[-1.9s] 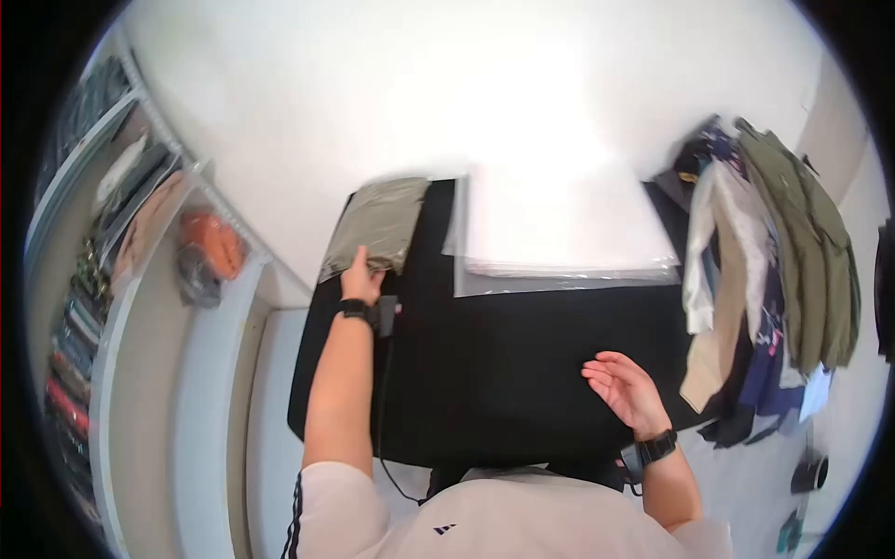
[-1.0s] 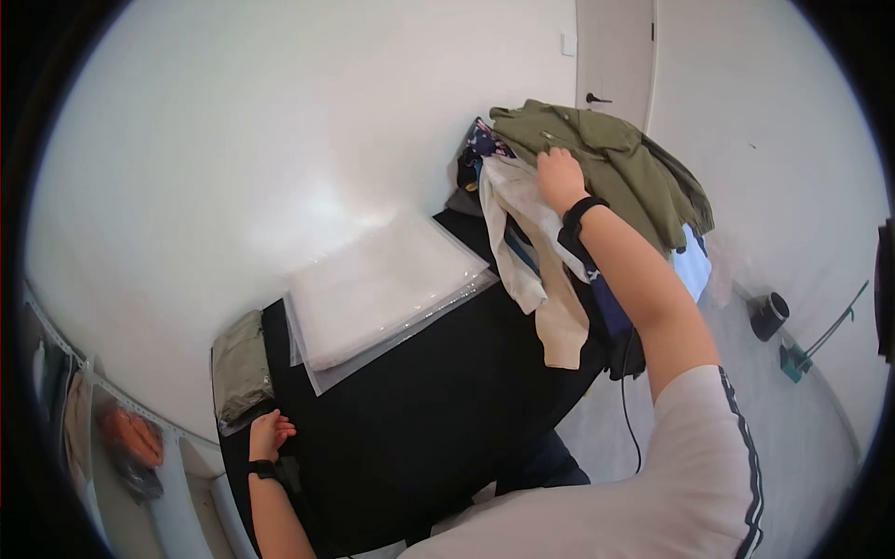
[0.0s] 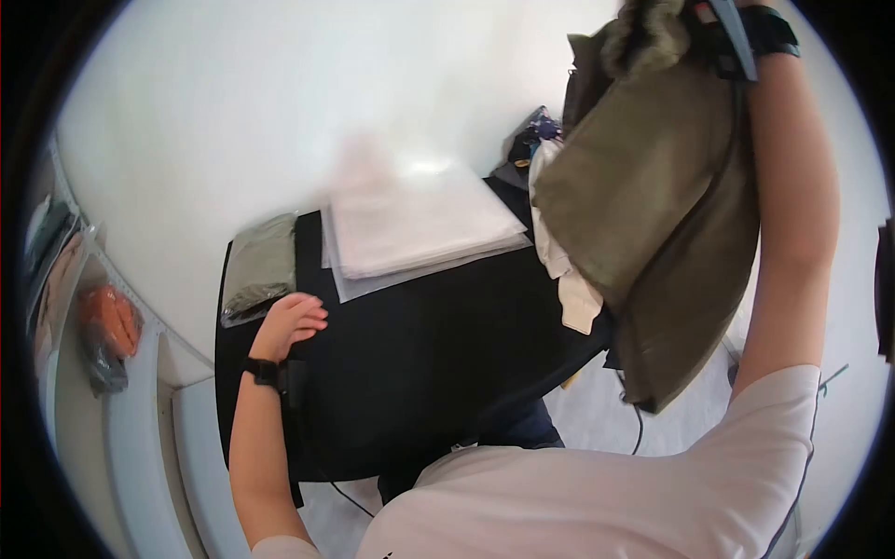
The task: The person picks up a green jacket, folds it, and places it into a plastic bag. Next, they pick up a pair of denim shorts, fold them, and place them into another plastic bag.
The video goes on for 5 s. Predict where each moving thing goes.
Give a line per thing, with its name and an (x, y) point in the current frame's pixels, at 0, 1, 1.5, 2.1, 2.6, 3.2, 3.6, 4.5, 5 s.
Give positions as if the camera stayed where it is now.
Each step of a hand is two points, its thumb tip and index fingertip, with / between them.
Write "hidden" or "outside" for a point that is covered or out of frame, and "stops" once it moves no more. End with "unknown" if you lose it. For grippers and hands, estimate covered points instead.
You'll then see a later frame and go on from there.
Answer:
olive green jacket: (662, 139) (711, 224) (542, 236) (426, 446) (468, 332) (476, 329) (432, 345) (437, 334) (434, 330)

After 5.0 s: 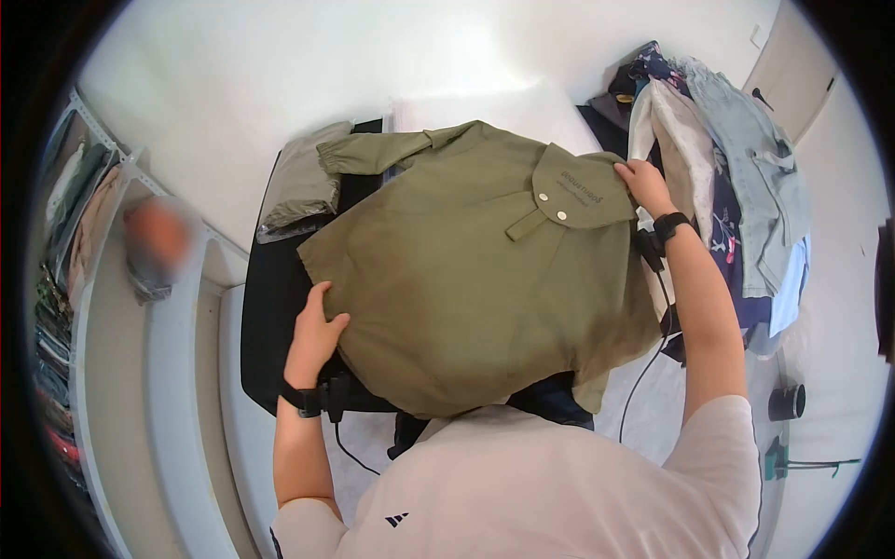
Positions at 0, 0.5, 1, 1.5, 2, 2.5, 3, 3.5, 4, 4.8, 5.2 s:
olive green jacket: (475, 273) (460, 272) (447, 273) (464, 293) (482, 300) (499, 289) (494, 283) (496, 284) (496, 280) (490, 285) (479, 293)
left hand: (346, 317)/(326, 282) (275, 262)/(265, 246) (313, 249)/(310, 237) (306, 289)/(311, 274) (360, 309)/(364, 286) (462, 327)/(483, 288) (478, 329)/(470, 263) (458, 365)/(508, 342) (475, 372)/(477, 360) (475, 356)/(465, 337) (347, 327)/(355, 327)
right hand: (615, 168)/(625, 176) (531, 130)/(538, 127) (438, 132)/(438, 131) (558, 136)/(550, 137) (524, 213)/(520, 190) (535, 217)/(526, 211) (563, 175)/(542, 150) (560, 179)/(536, 152) (563, 180)/(540, 159) (560, 184)/(546, 177) (554, 184)/(545, 177)

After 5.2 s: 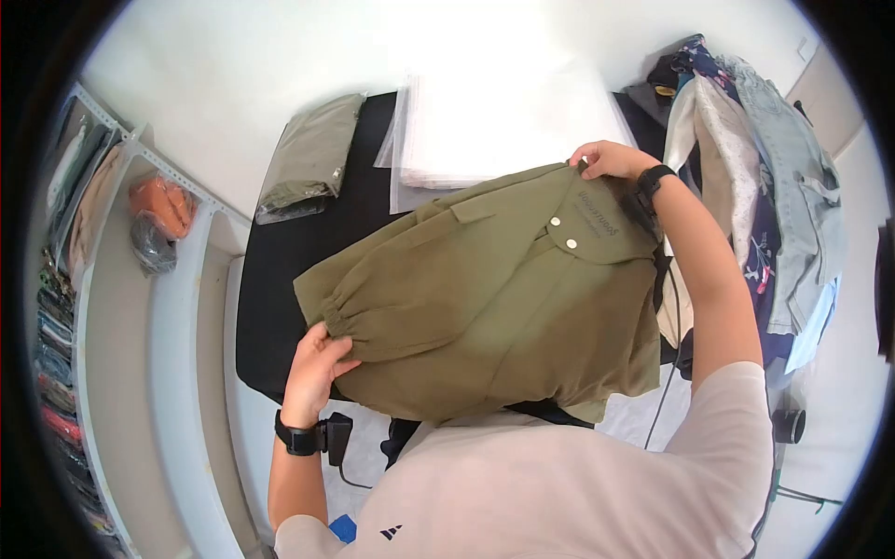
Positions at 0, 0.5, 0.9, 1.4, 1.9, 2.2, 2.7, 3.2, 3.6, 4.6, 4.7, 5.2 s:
olive green jacket: (487, 293) (483, 296) (487, 297) (485, 297) (476, 265) (492, 214) (493, 230) (517, 248) (509, 251) (489, 204) (506, 209) (543, 202)
left hand: (337, 330)/(347, 329) (323, 300)/(315, 319) (316, 295)/(313, 292) (334, 285)/(320, 269) (307, 225)/(291, 208) (348, 139)/(339, 125) (349, 191)/(346, 169) (350, 342)/(346, 303) (346, 323)/(345, 313) (336, 222)/(324, 205) (344, 214)/(339, 189) (574, 168)/(592, 143)
right hand: (581, 178)/(572, 170) (572, 163)/(572, 163) (571, 164)/(571, 164) (545, 183)/(546, 160) (596, 132)/(604, 124) (605, 108)/(611, 99) (637, 155)/(634, 145) (613, 387)/(602, 378) (593, 401)/(594, 376) (603, 119)/(592, 120) (654, 158)/(639, 157) (661, 233)/(645, 219)

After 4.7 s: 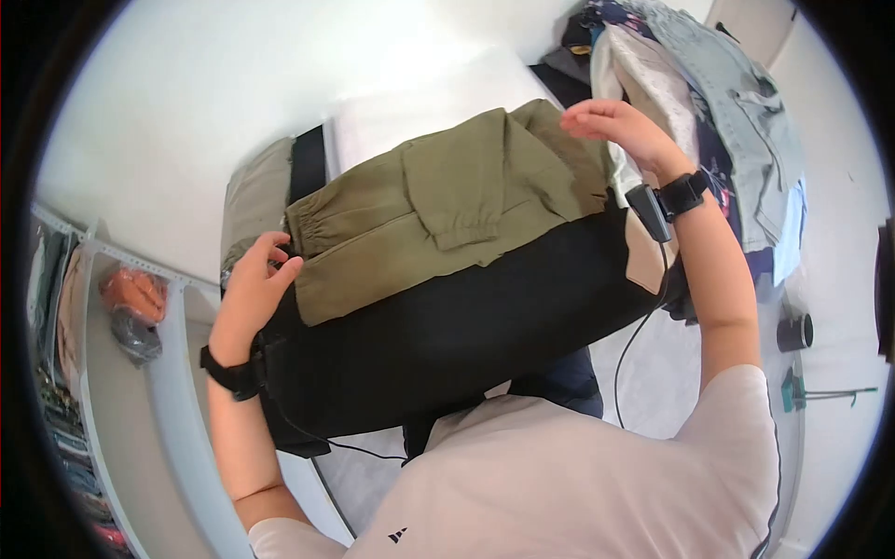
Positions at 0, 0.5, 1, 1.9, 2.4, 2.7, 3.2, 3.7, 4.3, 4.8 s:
olive green jacket: (447, 210) (485, 192) (481, 183) (481, 187) (457, 196) (462, 199) (466, 196) (468, 202) (437, 213) (437, 210)
left hand: (297, 259)/(287, 236) (504, 151)/(516, 122) (487, 117)/(483, 108) (436, 175)/(435, 143) (321, 324)/(336, 287) (312, 323)/(329, 296) (425, 238)/(416, 246) (308, 183)/(317, 168) (287, 231)/(280, 216) (310, 255)/(291, 252)
right hand: (578, 119)/(564, 122) (609, 188)/(589, 179) (599, 187)/(584, 182) (593, 183)/(590, 187) (600, 187)/(602, 185) (608, 198)/(607, 196) (588, 196)/(599, 193) stops

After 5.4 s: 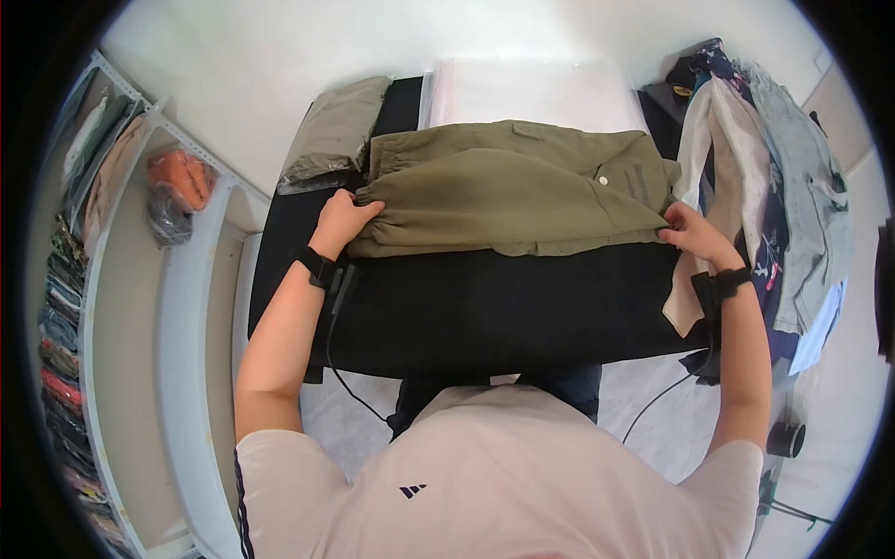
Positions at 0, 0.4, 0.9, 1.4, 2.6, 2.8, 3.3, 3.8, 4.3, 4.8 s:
olive green jacket: (515, 190) (521, 190) (516, 190) (458, 277) (505, 252) (511, 249) (502, 251) (499, 250) (502, 252) (513, 252)
left hand: (379, 204)/(349, 198) (389, 170)/(381, 188) (373, 169)/(389, 168) (303, 329)/(318, 322) (445, 224)/(448, 224) (479, 228)/(471, 228) (469, 236)/(478, 240) (446, 268)/(462, 227) (461, 285)/(482, 241) (434, 233)/(443, 204)
right hand: (661, 232)/(667, 224) (515, 219)/(514, 176) (512, 230)/(510, 191) (485, 333)/(479, 287) (497, 248)/(474, 259) (510, 234)/(479, 257) (471, 239)/(481, 232) (488, 237)/(489, 224) (492, 346)/(488, 278) (491, 361)/(493, 303)

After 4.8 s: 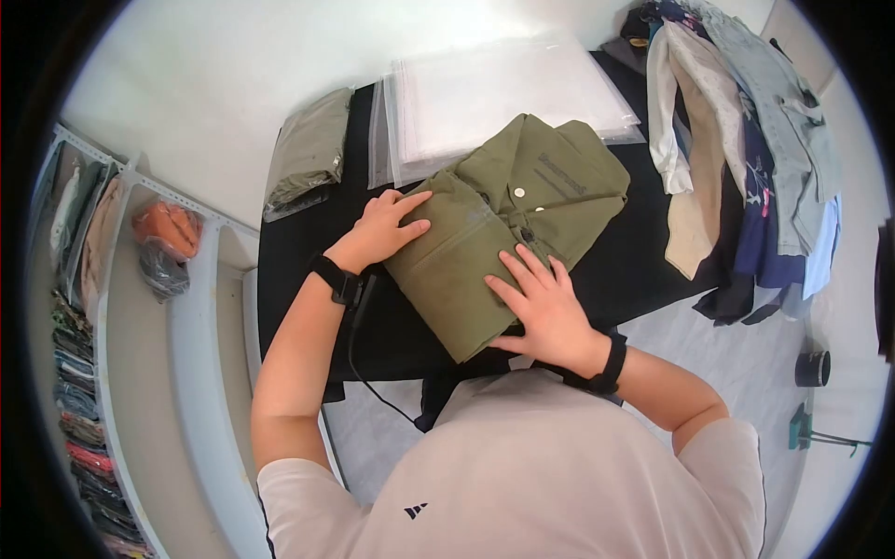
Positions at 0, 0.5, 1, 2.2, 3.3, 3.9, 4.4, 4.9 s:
olive green jacket: (503, 228) (504, 246) (532, 287) (541, 231) (560, 212) (547, 242) (548, 245) (542, 249)
left hand: (423, 226)/(426, 196) (414, 268)/(416, 234) (427, 333)/(433, 278) (475, 214)/(478, 225) (455, 239)/(469, 209) (527, 306)/(535, 242) (516, 285)/(534, 263) (510, 310)/(533, 283)
right hand: (504, 339)/(494, 280) (533, 336)/(515, 293) (603, 333)/(586, 313) (619, 236)/(622, 251) (644, 239)/(636, 211) (622, 229)/(626, 221) (611, 225)/(623, 245) (614, 241)/(626, 233)

